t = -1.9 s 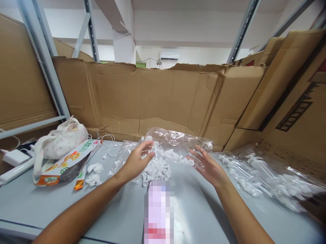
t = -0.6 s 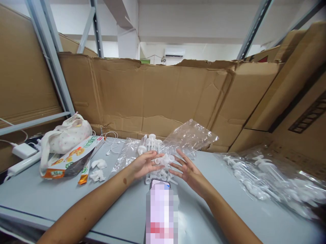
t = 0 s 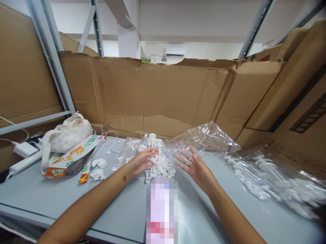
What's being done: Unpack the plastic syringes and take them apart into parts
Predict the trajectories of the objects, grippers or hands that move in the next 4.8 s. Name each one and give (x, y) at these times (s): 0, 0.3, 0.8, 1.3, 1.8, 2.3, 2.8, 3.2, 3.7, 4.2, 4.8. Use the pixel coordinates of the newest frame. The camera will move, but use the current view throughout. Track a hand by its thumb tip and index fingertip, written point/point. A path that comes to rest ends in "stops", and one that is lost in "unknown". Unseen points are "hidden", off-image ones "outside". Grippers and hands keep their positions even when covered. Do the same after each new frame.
clear plastic bag: (201, 141) (206, 142) (192, 150) (169, 185) (169, 200) (183, 199) (169, 200) (167, 197) (167, 167) (168, 154) (169, 147)
left hand: (157, 152)/(159, 152) (158, 153)/(162, 152) (153, 145)/(155, 143) (153, 153)/(150, 163) (157, 161)/(154, 170) (144, 147)/(146, 152) (158, 163)/(154, 169) (157, 166)/(156, 166) (156, 164)/(156, 165) (156, 163)/(155, 167) (156, 162)/(155, 164)
right hand: (194, 152)/(189, 144) (199, 151)/(193, 142) (196, 155)/(185, 148) (180, 192)/(167, 191) (180, 160)/(178, 168) (188, 156)/(184, 159) (179, 165)/(175, 162) (180, 163)/(178, 164) (179, 164)/(174, 166) (177, 166)/(173, 167) (176, 168)/(171, 169)

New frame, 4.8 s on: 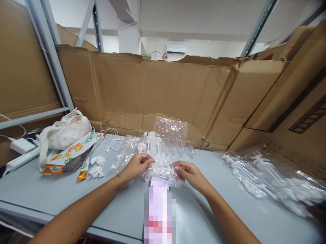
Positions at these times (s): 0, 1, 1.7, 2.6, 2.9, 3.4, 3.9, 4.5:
clear plastic bag: (169, 146) (170, 140) (170, 141) (168, 137) (168, 137) (164, 142) (129, 159) (126, 161)
clear syringe barrel: (143, 142) (143, 142) (143, 142) (143, 142) (143, 142) (141, 142) (119, 118) (134, 135)
white syringe plunger with cap: (141, 149) (141, 149) (141, 149) (141, 149) (140, 149) (140, 150) (120, 131) (132, 143)
white syringe nozzle: hidden hidden hidden hidden hidden hidden (119, 110) (136, 129)
left hand: (155, 160)/(154, 162) (158, 163)/(155, 162) (155, 164)/(153, 167) (152, 155)/(154, 159) (148, 152)/(150, 151) (139, 157)/(139, 155) (123, 137)/(120, 137) (133, 147)/(131, 145)
right hand: (175, 166)/(171, 167) (173, 168)/(168, 170) (171, 169)/(167, 167) (173, 164)/(167, 165) (175, 163)/(168, 163) (176, 162)/(170, 158) (149, 162)/(147, 161) (138, 167)/(143, 153)

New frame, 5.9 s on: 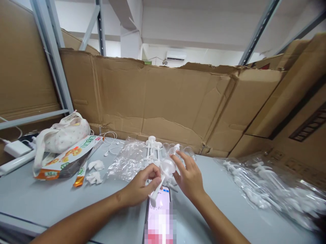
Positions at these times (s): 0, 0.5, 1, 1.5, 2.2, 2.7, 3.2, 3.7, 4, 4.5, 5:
clear syringe barrel: (172, 158) (171, 165) (170, 170) (176, 172) (169, 195) (173, 187) (174, 173) (173, 173) (172, 174) (174, 172) (175, 171)
white syringe plunger with cap: (161, 182) (201, 152) (190, 162) (196, 162) (202, 217) (199, 177) (196, 165) (197, 168) (193, 166) (197, 167) (198, 167)
white syringe nozzle: (177, 148) (156, 171) (157, 176) (161, 181) (152, 185) (158, 193) (159, 178) (157, 175) (158, 179) (156, 176) (155, 175)
left hand: (160, 177)/(158, 179) (159, 178)/(159, 167) (159, 178)/(157, 178) (167, 186)/(168, 199) (154, 185)/(149, 191) (171, 204)/(166, 205) (162, 182)/(159, 182) (162, 181)/(158, 174) (164, 179)/(158, 190) (161, 182)/(158, 178) (162, 180)/(159, 173)
right hand: (178, 167)/(171, 156) (178, 163)/(175, 161) (175, 168)/(173, 172) (179, 173)/(175, 168) (166, 203)/(175, 189) (174, 196)/(172, 177) (178, 170)/(173, 175) (177, 171)/(172, 169) (177, 171)/(171, 177) (178, 170)/(172, 172) (179, 169)/(173, 168)

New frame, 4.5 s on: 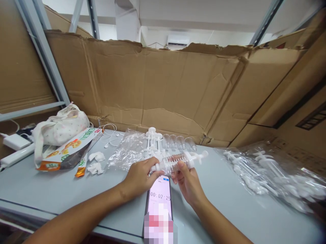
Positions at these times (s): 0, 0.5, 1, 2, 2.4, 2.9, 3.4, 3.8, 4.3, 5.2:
clear syringe barrel: (174, 163) (174, 162) (175, 162) (203, 156) (198, 168) (175, 185) (178, 180) (189, 167) (201, 163) (203, 163)
white syringe plunger with cap: (198, 157) (199, 157) (199, 158) (212, 153) (200, 149) (165, 162) (164, 156) (166, 141) (162, 129) (161, 135)
white syringe nozzle: (156, 167) (155, 165) (154, 163) (156, 150) hidden hidden hidden hidden hidden hidden
left hand: (161, 172)/(158, 169) (162, 171)/(159, 163) (161, 169)/(157, 159) (160, 151)/(159, 150) (167, 154)/(167, 143) (169, 178)/(168, 164) (159, 146)/(161, 142) (160, 125)/(161, 124) (162, 135)/(163, 134) (158, 147)/(160, 150)
right hand: (178, 160)/(172, 162) (179, 159)/(173, 158) (178, 160)/(174, 157) (190, 150)/(188, 150) (181, 161)/(175, 160) (172, 178)/(162, 176) (168, 173)/(163, 169) (174, 157)/(176, 161) (183, 150)/(182, 157) (184, 150)/(184, 155)

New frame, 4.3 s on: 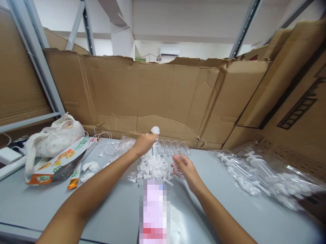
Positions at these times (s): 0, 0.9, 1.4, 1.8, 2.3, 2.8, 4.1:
clear syringe barrel: (178, 165) (180, 164) (200, 150) (193, 150) (190, 150) (187, 149) (187, 149)
white syringe plunger with cap: (155, 136) (155, 141) (151, 142) stops
clear plastic bag: hidden hidden (239, 175) (239, 175) (239, 175) (246, 170) (157, 159)
clear syringe with white plunger: hidden hidden hidden hidden hidden (246, 170) (159, 152)
left hand: (155, 141)/(157, 140) (152, 153)/(155, 156) (147, 161)/(150, 162) (142, 164)/(145, 165) (145, 171)/(147, 171) (146, 174)/(149, 174) (129, 150)/(139, 143)
right hand: (174, 155)/(175, 162) (176, 154)/(177, 160) (198, 152)/(203, 146) (193, 148)/(197, 149) (192, 147)/(196, 147) (230, 165)/(233, 163) (175, 155)/(185, 135)

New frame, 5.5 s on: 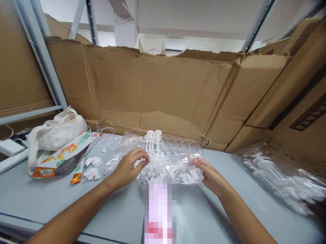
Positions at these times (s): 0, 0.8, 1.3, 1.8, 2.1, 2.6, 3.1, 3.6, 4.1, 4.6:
clear plastic bag: (174, 168) (177, 164) (180, 160) (180, 167) (178, 167) (189, 145) (187, 147) (182, 155) (179, 170) (179, 139)
clear syringe with white plunger: (174, 167) (175, 162) (177, 157) (174, 165) (165, 164) (127, 143) (126, 155) stops
bunch of small white nozzles: (193, 176) (196, 170) (198, 167) (193, 176) (191, 175) (204, 162) (204, 163) (194, 168) (190, 178) (183, 143)
left hand: (147, 160)/(148, 164) (147, 166)/(152, 169) (144, 159)/(150, 156) (154, 178)/(159, 166) (150, 164)/(153, 160) (119, 153)/(125, 147) (130, 165)/(131, 161) (151, 151)/(148, 139) (152, 169)/(161, 160) (139, 147)/(148, 140)
right hand: (192, 158)/(186, 155) (200, 154)/(194, 152) (204, 152)/(197, 149) (197, 158)/(191, 154) (197, 157)/(190, 152) (216, 148)/(206, 146) (215, 148)/(205, 147) (208, 152)/(196, 147) (204, 159)/(189, 149) (206, 170)/(185, 151)

